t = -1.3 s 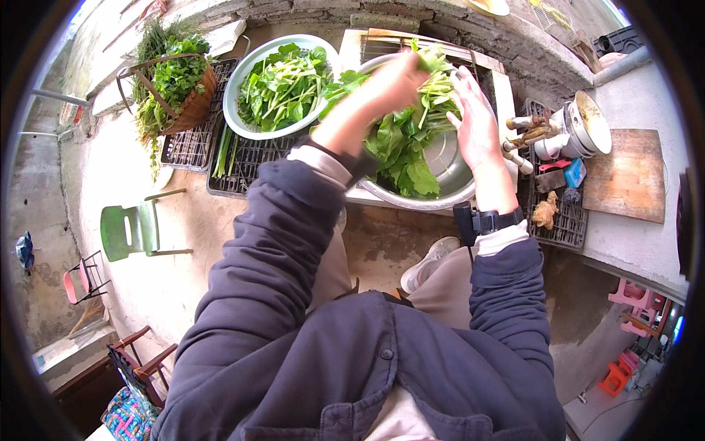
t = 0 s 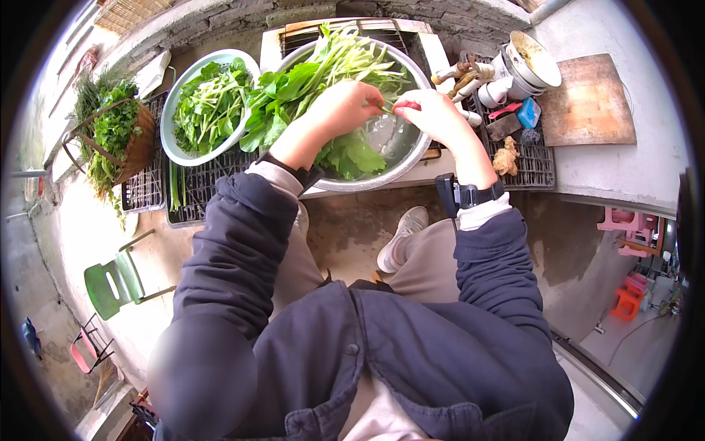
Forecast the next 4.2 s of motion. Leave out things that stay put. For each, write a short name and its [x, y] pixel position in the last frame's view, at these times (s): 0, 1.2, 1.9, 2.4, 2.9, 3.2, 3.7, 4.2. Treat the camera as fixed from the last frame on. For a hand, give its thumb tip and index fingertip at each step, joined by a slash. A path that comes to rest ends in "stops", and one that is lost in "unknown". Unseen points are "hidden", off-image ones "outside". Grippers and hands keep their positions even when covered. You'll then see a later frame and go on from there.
large bunch of leafy greens with pale stems: [314, 86] [314, 86] [328, 87] [326, 72] [318, 87] stops
leafy green stalk: hidden hidden hidden hidden [375, 137] [372, 154] [374, 149] [374, 128]
left hand: [375, 114]/[378, 103] [212, 57]/[208, 45] [332, 77]/[329, 73] [321, 78]/[320, 76] [383, 148]/[373, 142] [376, 154]/[362, 147] [367, 149]/[358, 150] [378, 127]/[364, 137]
right hand: [401, 112]/[398, 105] [360, 80]/[361, 69] [365, 139]/[355, 118] [365, 101]/[365, 90] [377, 111]/[378, 110] [381, 134]/[377, 131] [395, 112]/[395, 109] [399, 80]/[400, 79]

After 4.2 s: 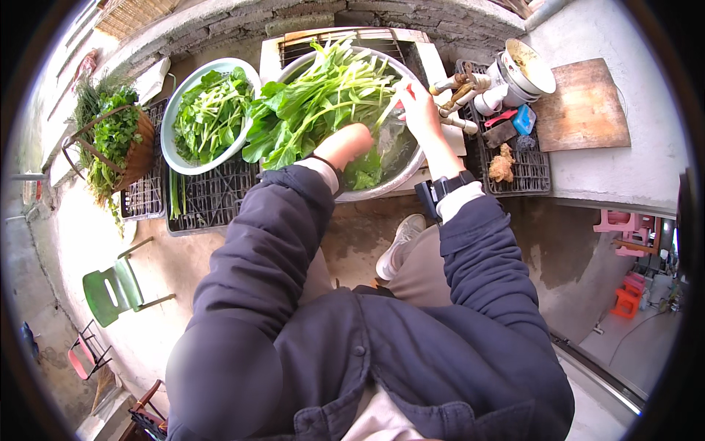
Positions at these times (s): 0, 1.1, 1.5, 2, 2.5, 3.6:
leafy green stalk: [372, 138] [354, 139] [359, 138] [372, 122] [346, 109] [399, 140]
left hand: [376, 137]/[363, 147] [347, 68]/[356, 71] [312, 64]/[315, 60] [372, 93]/[374, 98] [342, 64]/[346, 66] [365, 108]/[359, 105]
right hand: [398, 90]/[398, 89] [369, 98]/[361, 98] [352, 106]/[345, 104] [410, 81]/[404, 83] [338, 110]/[340, 104] [394, 96]/[386, 103]

